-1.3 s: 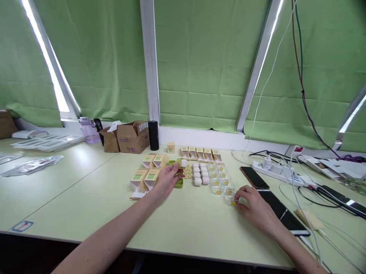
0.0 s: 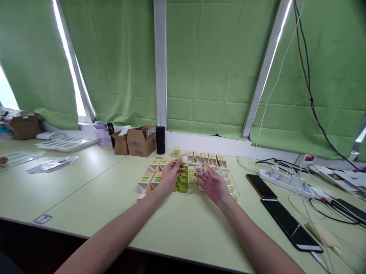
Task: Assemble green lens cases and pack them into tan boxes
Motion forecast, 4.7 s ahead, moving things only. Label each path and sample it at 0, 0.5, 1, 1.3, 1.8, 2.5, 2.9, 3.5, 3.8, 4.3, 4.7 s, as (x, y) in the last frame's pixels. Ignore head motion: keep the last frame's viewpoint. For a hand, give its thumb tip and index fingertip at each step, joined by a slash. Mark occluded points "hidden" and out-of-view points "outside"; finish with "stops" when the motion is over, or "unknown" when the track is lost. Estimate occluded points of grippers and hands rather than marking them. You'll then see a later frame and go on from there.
green lens case lid with white insert: (182, 160) (184, 164) (187, 167) (189, 169) (191, 170) (191, 174) (192, 174) (195, 170) (195, 170) (201, 170) (198, 170)
clear plastic lens case base: (202, 169) (200, 176) (196, 175) (194, 173) (195, 175) (194, 178) (193, 179) (195, 175) (195, 175) (203, 175) (199, 175)
left hand: (181, 160)/(182, 163) (184, 164)/(185, 164) (187, 167)/(188, 167) (189, 168)/(190, 171) (191, 170)/(192, 173) (193, 171)/(191, 178) (192, 171)/(193, 172) (195, 179)/(193, 167) (195, 179)/(193, 169) (194, 177)/(192, 169) (192, 174)/(190, 168)
right hand: (207, 169)/(206, 168) (196, 180)/(203, 166) (198, 174)/(203, 168) (199, 173)/(203, 169) (199, 173)/(203, 168) (195, 178)/(199, 169) (194, 179)/(196, 169) (198, 175)/(199, 167) (198, 175)/(200, 168) (206, 172)/(205, 171) (206, 171)/(205, 170)

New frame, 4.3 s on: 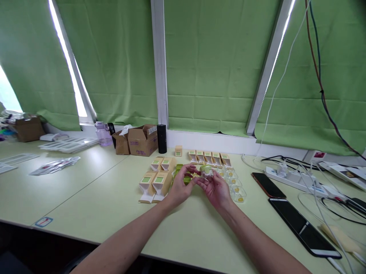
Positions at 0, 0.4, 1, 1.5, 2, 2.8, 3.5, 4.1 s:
green lens case lid with white insert: (205, 169) (202, 170) (199, 173) (183, 150) (180, 148) (195, 191) (196, 199) (196, 199)
clear plastic lens case base: (207, 174) (203, 175) (201, 176) (187, 153) (180, 153) (195, 199) (196, 207) (196, 207)
small tan box with green label: (192, 155) (192, 155) (192, 155) (192, 155) (192, 155) (192, 155) (192, 155) (194, 146)
left hand: (198, 177)/(195, 169) (196, 174)/(194, 168) (201, 181)/(198, 166) (183, 156)/(185, 145) (179, 154)/(182, 147) (193, 202)/(197, 192) (193, 183)/(194, 177) (181, 153)/(181, 157)
right hand: (211, 172)/(209, 170) (210, 170)/(210, 169) (202, 179)/(210, 165) (192, 190)/(192, 187) (189, 210)/(185, 210) (206, 167)/(202, 169) (192, 169)/(193, 164) (207, 167)/(194, 157)

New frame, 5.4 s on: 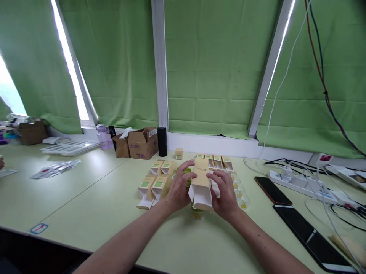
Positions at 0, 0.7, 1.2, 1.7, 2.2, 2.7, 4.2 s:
small tan box with green label: (201, 185) (193, 171) (195, 165) (203, 170) (202, 171) (201, 172) (206, 172)
left hand: (198, 187)/(196, 178) (197, 183)/(189, 166) (190, 169)/(190, 159) (194, 172)/(191, 163) (198, 180)/(198, 168) (198, 178)/(196, 169) (207, 195)/(202, 166)
right hand: (213, 187)/(208, 175) (212, 185)/(216, 171) (215, 181)/(209, 169) (215, 178)/(206, 169) (210, 180)/(206, 169) (207, 182)/(204, 170) (210, 177)/(210, 168)

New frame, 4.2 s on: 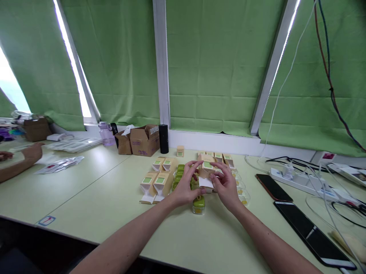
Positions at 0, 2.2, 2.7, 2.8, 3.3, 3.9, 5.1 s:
green lens case lid with white insert: (198, 202) (198, 202) (198, 202) (198, 202) (198, 202) (198, 202) (211, 197)
clear plastic lens case base: (198, 210) (198, 210) (198, 210) (198, 210) (198, 210) (198, 210) (210, 205)
small tan box with green label: (207, 168) (201, 168) (202, 168) (202, 168) (201, 168) (197, 161) (197, 197)
left hand: (209, 191)/(203, 163) (201, 176)/(199, 165) (202, 175)/(201, 167) (202, 175)/(201, 167) (201, 175)/(200, 167) (198, 171)/(195, 161) (193, 205)/(192, 187)
right hand: (212, 174)/(211, 165) (206, 180)/(205, 168) (208, 178)/(206, 168) (208, 178)/(206, 168) (208, 177)/(205, 169) (206, 183)/(204, 166) (212, 204)/(210, 195)

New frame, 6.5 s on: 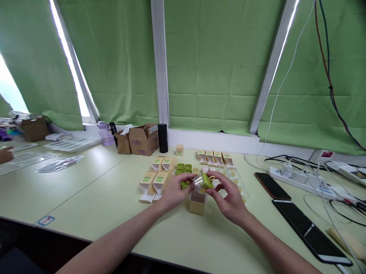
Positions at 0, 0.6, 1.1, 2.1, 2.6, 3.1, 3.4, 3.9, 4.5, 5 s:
green lens case lid with white insert: (206, 181) (207, 183) (201, 190) (197, 198) (199, 200) (199, 200) (199, 200) (199, 200) hidden hidden
clear plastic lens case base: (198, 181) (202, 187) (196, 196) hidden hidden hidden hidden hidden hidden hidden
left hand: (197, 185)/(199, 178) (191, 192)/(196, 175) (190, 193)/(195, 175) (191, 193)/(195, 176) (192, 189)/(195, 176) (196, 191)/(195, 178) (198, 192)/(195, 179) (198, 194)/(195, 180) (197, 194)/(192, 180) (195, 194)/(195, 190)
right hand: (209, 188)/(206, 175) (209, 190)/(206, 179) (204, 198)/(203, 189) (202, 194)/(201, 197) (209, 187)/(203, 188) (210, 188)/(208, 179) (207, 189)/(208, 179) (206, 190)/(207, 180) (201, 193)/(203, 181) (202, 192)/(203, 183)

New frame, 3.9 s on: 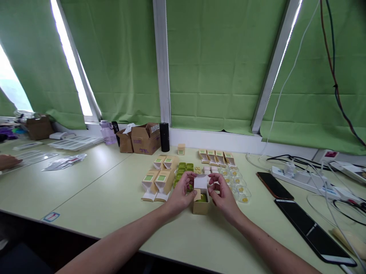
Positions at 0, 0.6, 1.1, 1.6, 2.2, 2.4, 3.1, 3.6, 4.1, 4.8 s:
left hand: (200, 192)/(196, 178) (199, 193)/(194, 179) (196, 192)/(196, 188) (194, 191)/(197, 190) (195, 198)/(196, 199) (194, 198)/(196, 200) (194, 202)/(193, 205) (189, 189)/(195, 190) (188, 191)/(197, 187) (190, 189)/(194, 188)
right hand: (208, 188)/(209, 178) (203, 192)/(205, 180) (204, 191)/(205, 181) (208, 194)/(206, 193) (209, 199)/(208, 201) (209, 200)/(208, 202) (210, 204)/(210, 209) (212, 204)/(206, 195) (210, 204)/(206, 193) (218, 188)/(213, 182)

